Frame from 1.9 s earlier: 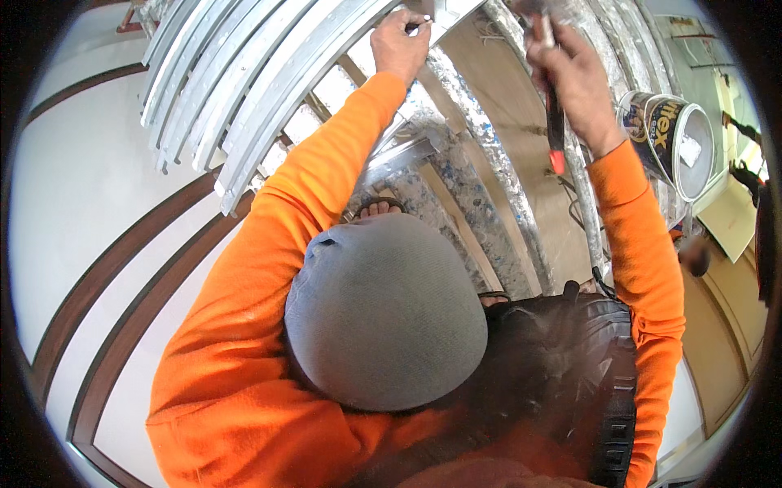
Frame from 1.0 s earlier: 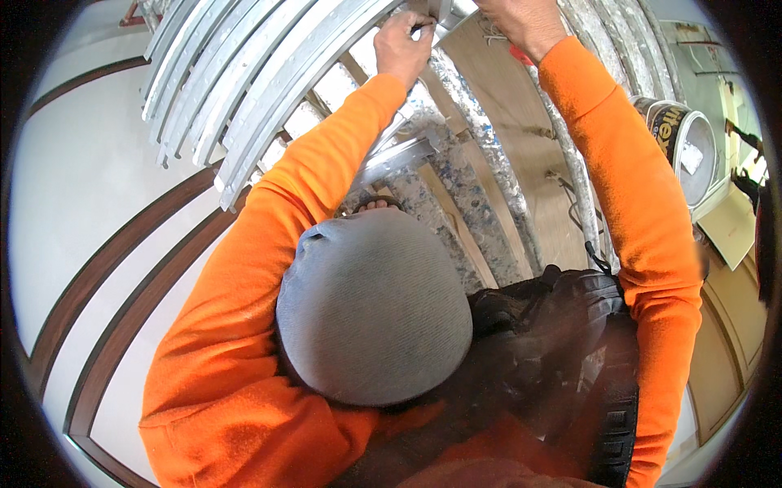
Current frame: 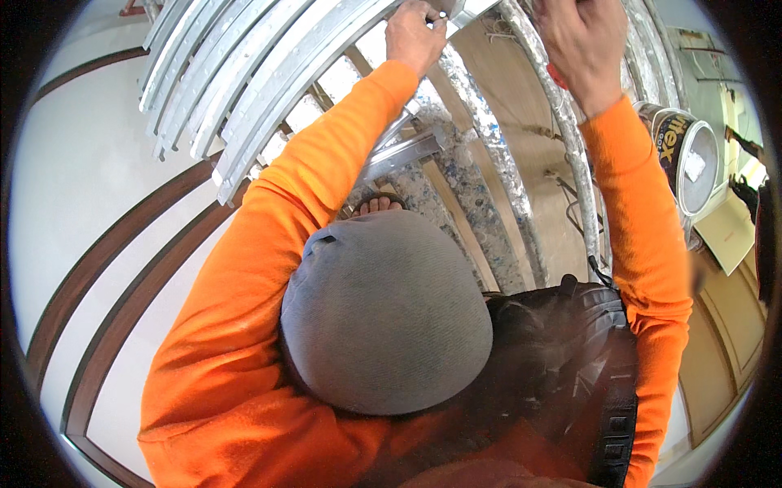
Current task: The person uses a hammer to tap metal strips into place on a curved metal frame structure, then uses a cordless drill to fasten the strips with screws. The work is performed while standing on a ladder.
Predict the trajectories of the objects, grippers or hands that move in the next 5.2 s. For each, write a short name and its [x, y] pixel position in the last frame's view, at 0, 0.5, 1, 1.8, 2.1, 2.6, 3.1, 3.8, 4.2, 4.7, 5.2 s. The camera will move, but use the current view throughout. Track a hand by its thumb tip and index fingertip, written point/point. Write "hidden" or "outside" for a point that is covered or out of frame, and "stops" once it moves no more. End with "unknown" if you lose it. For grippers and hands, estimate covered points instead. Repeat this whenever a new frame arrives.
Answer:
claw hammer with red and black handle: [550, 24] [500, 34] [506, 42] [504, 39] [508, 33] hidden hidden hidden [617, 41] [616, 69] [562, 171]
short metal strip: [453, 7] hidden hidden hidden hidden [466, 3] [465, 7] [480, 4] [528, 6] [532, 23] [512, 88]
long metal channel strip: [462, 17] [452, 15] [456, 19] [472, 12] [464, 10] [475, 14] [469, 17] [446, 34] stops
left hand: [438, 17]/[433, 18] [438, 20]/[433, 10] [443, 20]/[442, 15] [453, 22]/[441, 18] [447, 21]/[439, 17] [447, 22]/[444, 18] [435, 14]/[430, 14] outside outside outside/[462, 0] [467, 37]/[463, 31]
right hand: outside [484, 39]/[486, 22] [485, 45]/[487, 29] [486, 47]/[490, 32] [484, 37]/[487, 17] outside outside outside [591, 27]/outside [597, 58]/[618, 40] [552, 150]/[567, 147]

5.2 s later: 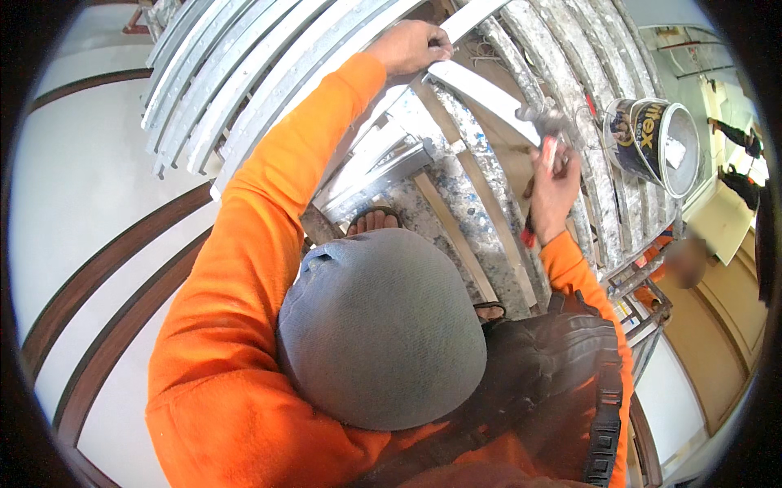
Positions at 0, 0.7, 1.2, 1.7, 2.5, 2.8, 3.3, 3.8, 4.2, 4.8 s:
claw hammer with red and black handle: [546, 171] [498, 195] [495, 169] [535, 160] [553, 116] [551, 118] [550, 116] [545, 114] [534, 88] [512, 68]
short metal strip: [491, 98] [455, 115] [447, 110] [487, 86] [497, 56] stops
long metal channel strip: [428, 51] [417, 62] [420, 58] [419, 62] [452, 29] [455, 31] [455, 30] [463, 24] stops
small dark nail: hidden hidden [391, 58] [382, 56] [437, 20] [441, 24] stops
left hand: [446, 54]/[442, 49] [426, 63]/[422, 54] [406, 60]/[404, 54] [403, 53]/[398, 51] [455, 21]/[452, 16] [454, 25]/[452, 18] [455, 26]/[453, 24] stops
right hand: [534, 152]/[548, 148] [485, 180]/[496, 171] [473, 168]/[495, 153] [511, 152]/[531, 134] [529, 109]/[539, 94] [528, 108]/[541, 96] [524, 106]/[539, 98] [519, 103]/[533, 89] [521, 81]/[528, 74] [505, 60]/[508, 50]

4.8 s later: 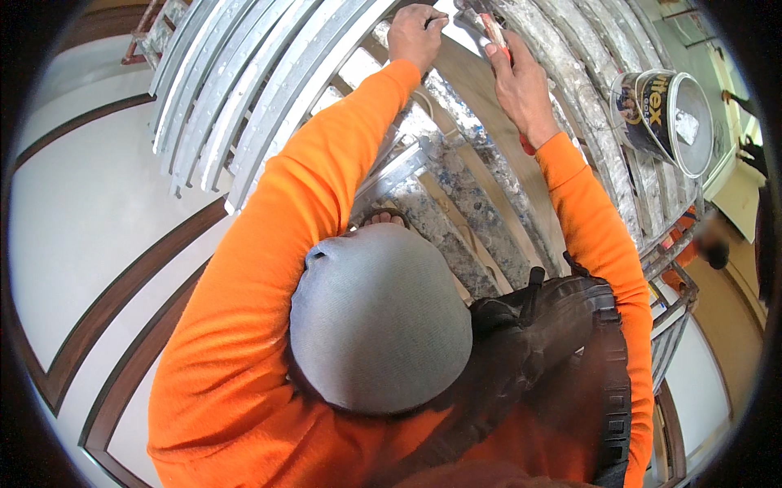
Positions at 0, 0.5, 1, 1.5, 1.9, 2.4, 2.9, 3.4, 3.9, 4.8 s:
right hand: [493, 47]/[496, 36] [479, 52]/[484, 40] [476, 55]/[483, 41] [498, 73]/[514, 56] [497, 71]/[511, 59] [495, 69]/[511, 54] [493, 66]/[507, 46] [497, 44]/[504, 36] [486, 49]/[496, 36] [487, 48]/[497, 36]

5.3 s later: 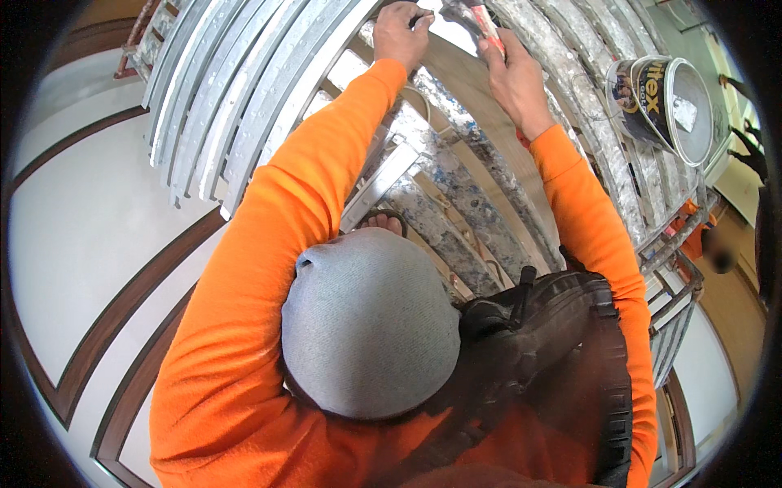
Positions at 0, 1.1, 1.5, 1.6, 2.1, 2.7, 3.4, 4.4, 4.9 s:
claw hammer with red and black handle: [497, 46] [489, 46] [508, 62] [508, 64] [511, 63] [508, 60] [497, 46] [510, 40] [491, 38]
small dark nail: [417, 20] [422, 19] [418, 22] [412, 18] [399, 12] [417, 15] [411, 17] [420, 17] [418, 19]
left hand: [426, 19]/[420, 15] [427, 20]/[420, 14] [428, 16]/[423, 11] [424, 10]/[421, 9] [416, 6]/[412, 4] [431, 17]/[427, 11] [421, 17]/[423, 14] [432, 18]/[428, 15] [431, 19]/[429, 16]
right hand: [487, 43]/[492, 36] [473, 44]/[483, 35] [494, 75]/[512, 56] [496, 76]/[510, 56] [498, 75]/[510, 61] [502, 74]/[503, 65] [489, 46]/[494, 35] [485, 36]/[492, 21] [478, 40]/[486, 25]

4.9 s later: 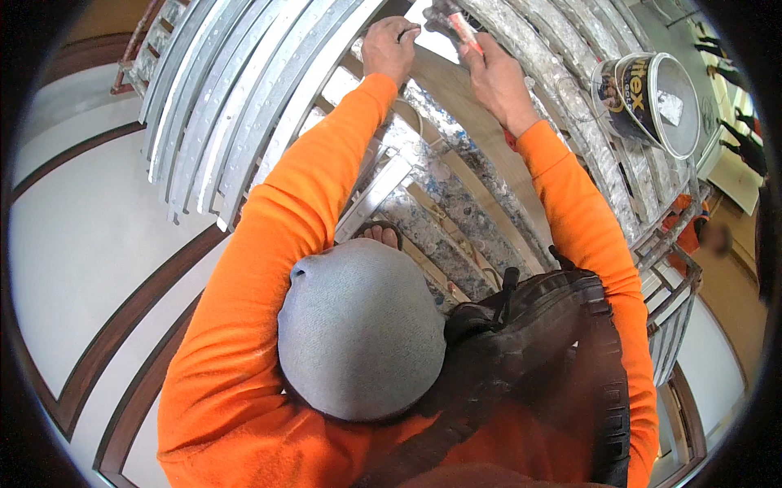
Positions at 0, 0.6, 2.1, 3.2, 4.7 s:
claw hammer with red and black handle: [475, 49] [492, 72] [514, 95] [497, 56] [511, 50]
short metal strip: [446, 48] [446, 48] [467, 85] [420, 36] [441, 31]
long metal channel strip: [415, 16] [415, 16] [411, 42] [394, 48] [403, 43]
small dark nail: [404, 33] [376, 26] hidden hidden [384, 24]
left hand: [417, 33]/[415, 29] [395, 21]/[394, 18] [407, 36]/[408, 32] [359, 6]/[369, 10] [396, 21]/[398, 16]
right hand: [462, 51]/[470, 36] [483, 87]/[497, 66] [482, 115]/[510, 111] [437, 38]/[454, 11] outside

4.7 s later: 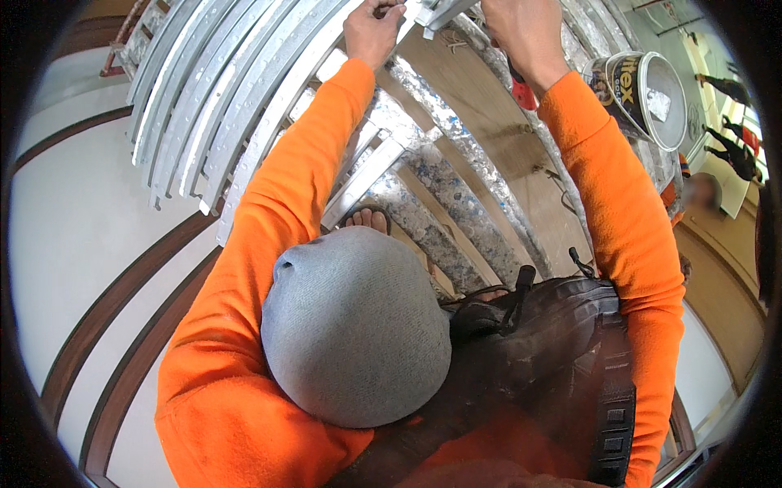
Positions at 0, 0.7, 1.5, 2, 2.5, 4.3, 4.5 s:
claw hammer with red and black handle: [511, 37] [491, 18] [492, 3] [493, 8] outside hidden hidden
short metal strip: [450, 10] outside outside outside [429, 0] hidden hidden
small dark nail: [384, 10] [404, 12] [407, 14] [402, 11] [400, 11] hidden hidden
left hand: [397, 7]/[398, 3] [414, 10]/[414, 8] [418, 14]/[417, 12] [410, 12]/[409, 9] [405, 14]/[405, 9] [393, 23]/[388, 16] [393, 25]/[389, 20]

